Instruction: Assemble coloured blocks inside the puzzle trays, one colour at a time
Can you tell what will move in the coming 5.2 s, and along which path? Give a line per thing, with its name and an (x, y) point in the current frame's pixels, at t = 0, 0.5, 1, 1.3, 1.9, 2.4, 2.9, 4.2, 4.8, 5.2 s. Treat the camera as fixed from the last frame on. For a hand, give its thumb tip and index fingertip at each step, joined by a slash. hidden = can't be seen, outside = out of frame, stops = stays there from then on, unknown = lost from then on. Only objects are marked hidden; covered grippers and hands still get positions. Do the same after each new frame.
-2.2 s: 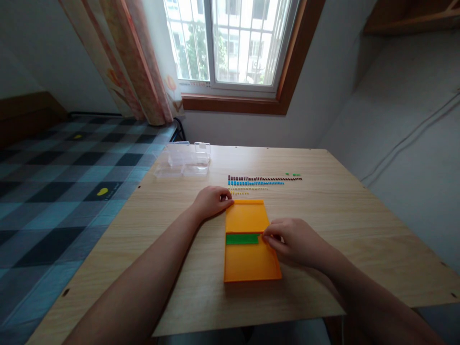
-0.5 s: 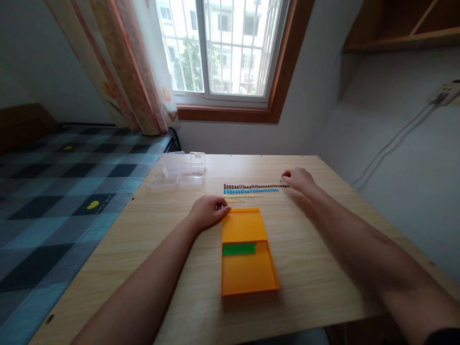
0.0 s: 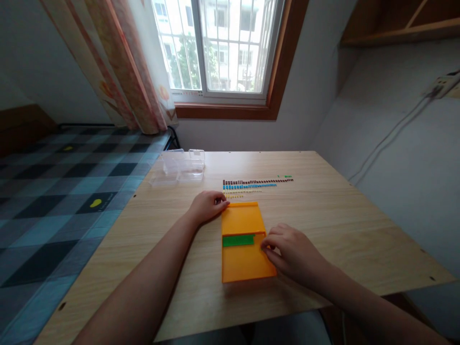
small green block: (262, 246) (257, 240) (255, 238) (255, 237) (254, 236) (255, 236) (253, 236) hidden hidden hidden
small green block: (278, 176) (278, 176) (278, 176) (278, 176) (278, 176) (278, 176) (278, 176) (256, 239) stops
left hand: (228, 203)/(225, 206) (228, 204)/(225, 206) (228, 204)/(226, 206) (228, 205)/(225, 207) (227, 204)/(225, 207) (226, 202)/(224, 206) (231, 212)/(227, 216) (238, 235)/(238, 238) (246, 248)/(253, 246) (246, 248)/(252, 248)
right hand: (268, 249)/(264, 255) (263, 239)/(260, 244) (261, 241)/(258, 246) (261, 240)/(257, 244) (260, 240)/(256, 244) (262, 238)/(257, 241) (285, 176)/(283, 176) (261, 239)/(259, 245) (264, 244)/(261, 252) (262, 242)/(261, 249)

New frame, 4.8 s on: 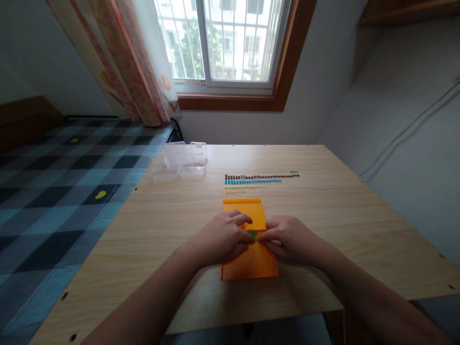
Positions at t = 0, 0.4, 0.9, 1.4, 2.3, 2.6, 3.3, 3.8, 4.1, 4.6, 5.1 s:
left hand: (247, 245)/(254, 243) (247, 245)/(253, 245) (247, 245)/(254, 244) (248, 246)/(256, 242) (248, 247)/(253, 241) (250, 244)/(254, 245) (250, 245)/(254, 245) (247, 244)/(253, 242) (249, 246)/(254, 245) (246, 244)/(252, 239) (254, 243)/(253, 234)

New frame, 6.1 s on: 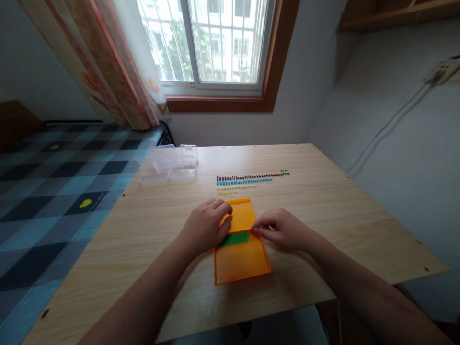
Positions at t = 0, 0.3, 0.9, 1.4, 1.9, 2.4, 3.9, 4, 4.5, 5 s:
small green block: (282, 171) (282, 171) (282, 168) (279, 168) (276, 169) (242, 211) (263, 207) (260, 202) (246, 221) (245, 222)
small green block: (283, 171) (283, 171) (281, 169) (279, 168) (277, 169) (243, 211) (263, 209) stops
left hand: (230, 217)/(230, 219) (230, 221)/(229, 223) (232, 222)/(229, 223) (232, 222)/(230, 224) (233, 224)/(231, 227) (237, 218)/(241, 213) (235, 220)/(238, 221) (236, 220)/(240, 222) (240, 224)/(246, 223) (240, 223)/(243, 224)
right hand: (255, 232)/(252, 236) (280, 179)/(276, 180) (283, 169)/(282, 169) (280, 169)/(279, 170) (278, 171)/(277, 171) (246, 215)/(245, 218) (266, 208)/(262, 210) (262, 206)/(260, 206) (245, 223)/(243, 224) (244, 224)/(245, 225)

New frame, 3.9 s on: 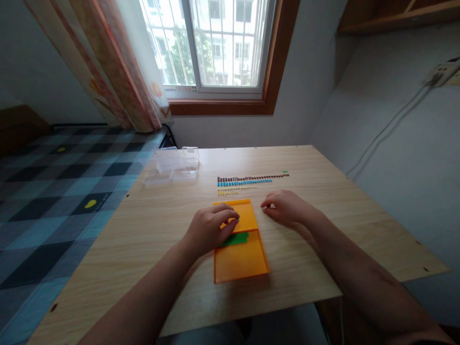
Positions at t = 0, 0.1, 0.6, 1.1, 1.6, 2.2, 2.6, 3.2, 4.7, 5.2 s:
small green block: (262, 207) (260, 202) (246, 220) (245, 221) (249, 230) (248, 237) hidden hidden hidden hidden
small green block: (263, 209) (264, 210) (264, 210) (264, 210) (264, 210) (264, 210) (264, 210) (264, 210) (252, 233) (251, 237)
left hand: (235, 220)/(238, 221) (236, 220)/(240, 221) (240, 223)/(246, 222) (240, 222)/(243, 223) (238, 223)/(238, 224) (237, 226)/(237, 227) (244, 241)/(249, 240) (248, 245)/(248, 244) (236, 234)/(239, 239) (236, 236)/(240, 240)
right hand: (266, 208)/(262, 210) (261, 206)/(259, 206) (244, 222)/(243, 223) (244, 223)/(244, 224) (252, 232)/(251, 235) (253, 237)/(258, 242) (262, 218)/(260, 221) (271, 203)/(270, 207) (258, 234)/(255, 239) (257, 238)/(258, 244)

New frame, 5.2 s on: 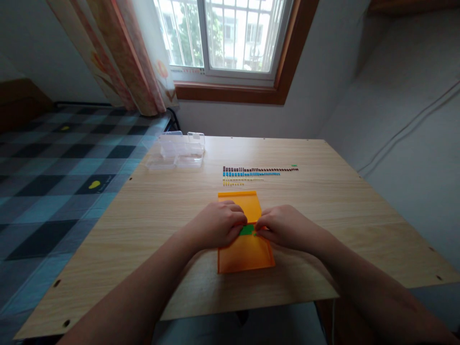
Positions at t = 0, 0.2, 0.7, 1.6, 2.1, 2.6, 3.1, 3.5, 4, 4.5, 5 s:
small green block: (293, 166) (293, 166) (293, 166) (293, 166) (293, 166) (293, 166) (292, 163) (289, 160) (252, 209) (257, 217) (257, 224)
left hand: (240, 227)/(243, 232) (241, 230)/(243, 235) (241, 229)/(245, 230) (243, 239)/(250, 239) (243, 238)/(246, 242) (241, 213)/(243, 216) (238, 203)/(240, 204) (237, 203)/(241, 203) (247, 214)/(253, 210) (252, 218)/(253, 219) (251, 220)/(249, 219)
right hand: (262, 231)/(262, 237) (265, 234)/(262, 242) (262, 235)/(259, 242) (260, 233)/(258, 241) (259, 232)/(257, 240) (294, 165)/(290, 165) (293, 163)/(291, 162) (289, 161)/(287, 162) (248, 212)/(249, 215) (256, 219)/(253, 220) (256, 227)/(256, 228)

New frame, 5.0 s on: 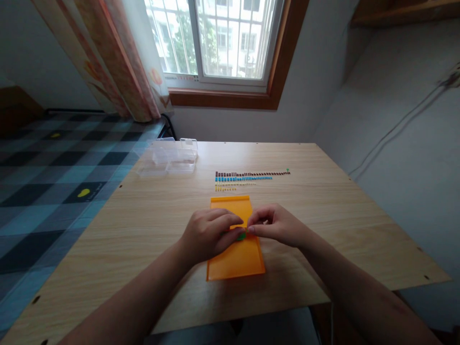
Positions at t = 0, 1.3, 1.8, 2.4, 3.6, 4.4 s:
left hand: (240, 226)/(239, 226) (232, 225)/(230, 228) (233, 228)/(230, 231) (233, 228)/(230, 232) (232, 234)/(235, 240) (238, 253)/(245, 249)
right hand: (246, 234)/(247, 234) (254, 244)/(254, 253) (253, 241)/(257, 251) (252, 241)/(253, 249) (255, 241)/(259, 252) (300, 170)/(296, 170)

